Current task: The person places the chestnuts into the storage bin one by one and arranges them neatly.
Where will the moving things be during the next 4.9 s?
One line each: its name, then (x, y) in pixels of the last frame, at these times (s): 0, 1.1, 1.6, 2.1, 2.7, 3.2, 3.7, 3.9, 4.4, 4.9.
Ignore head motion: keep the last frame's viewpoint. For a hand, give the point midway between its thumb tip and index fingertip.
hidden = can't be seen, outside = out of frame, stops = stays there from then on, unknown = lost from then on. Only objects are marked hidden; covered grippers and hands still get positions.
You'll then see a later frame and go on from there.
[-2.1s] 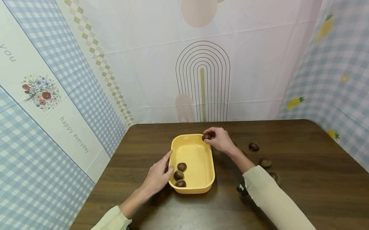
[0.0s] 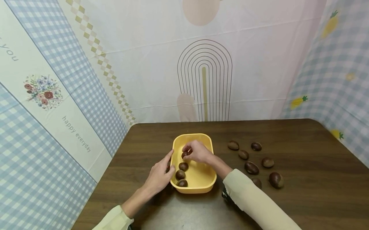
brown chestnut: (234, 146) (234, 146) (234, 146) (234, 146) (233, 146) (233, 146) (233, 146) (233, 145) (233, 143) (230, 138)
right hand: (185, 156) (202, 134) (223, 137) (231, 143) (232, 144) (232, 144) (233, 143) (233, 143) (233, 140) (230, 137)

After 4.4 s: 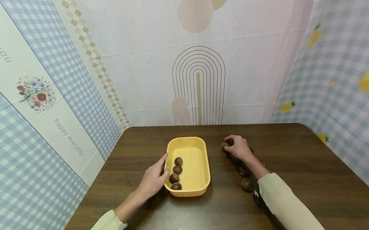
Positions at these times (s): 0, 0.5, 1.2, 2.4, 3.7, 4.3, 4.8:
brown chestnut: (225, 146) (223, 141) (212, 135) (187, 143) (181, 149) (181, 153) (182, 153)
right hand: (226, 143) (223, 140) (211, 135) (187, 142) (182, 148) (181, 150) (182, 146)

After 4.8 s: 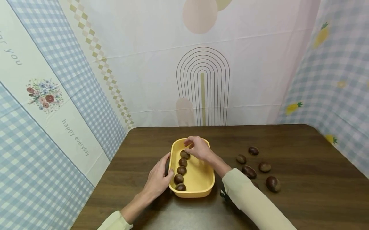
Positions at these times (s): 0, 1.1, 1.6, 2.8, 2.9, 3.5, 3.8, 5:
brown chestnut: (241, 159) (241, 159) (241, 159) (241, 158) (241, 158) (239, 153) (237, 150) (216, 147)
right hand: (186, 147) (226, 137) (238, 147) (239, 158) (239, 158) (237, 152) (236, 149) (215, 147)

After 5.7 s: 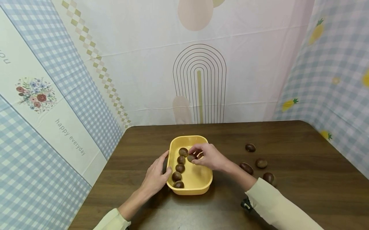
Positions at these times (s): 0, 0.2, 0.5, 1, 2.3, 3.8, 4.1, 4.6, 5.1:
brown chestnut: (192, 158) (188, 164) (187, 171) (190, 186) stops
right hand: (192, 159) (188, 166) (187, 172) (186, 183) (201, 149) (246, 140) (249, 144) (249, 147) (249, 147)

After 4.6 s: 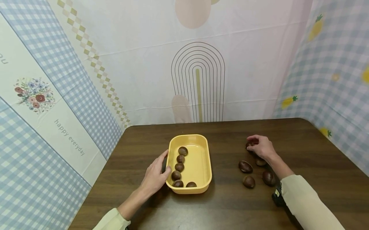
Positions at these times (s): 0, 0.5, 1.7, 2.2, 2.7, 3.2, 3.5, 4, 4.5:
dark brown chestnut: (250, 146) (250, 145) (238, 139) (227, 140) (216, 143) (200, 149) (194, 156) (189, 167) (187, 177)
right hand: (248, 144) (248, 144) (235, 138) (224, 139) (213, 143) (199, 150) (193, 157) (187, 168) (186, 169)

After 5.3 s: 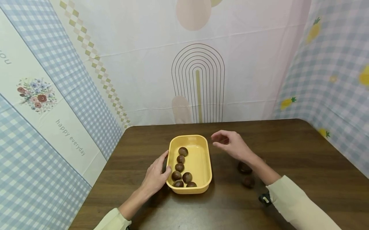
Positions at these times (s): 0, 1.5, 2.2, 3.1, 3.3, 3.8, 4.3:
large dark chestnut: (244, 168) (245, 166) (245, 164) (238, 151) (233, 149) (222, 146) (207, 148)
right hand: (213, 141) (241, 165) (240, 164) (234, 151) (231, 149) (219, 146) (204, 149)

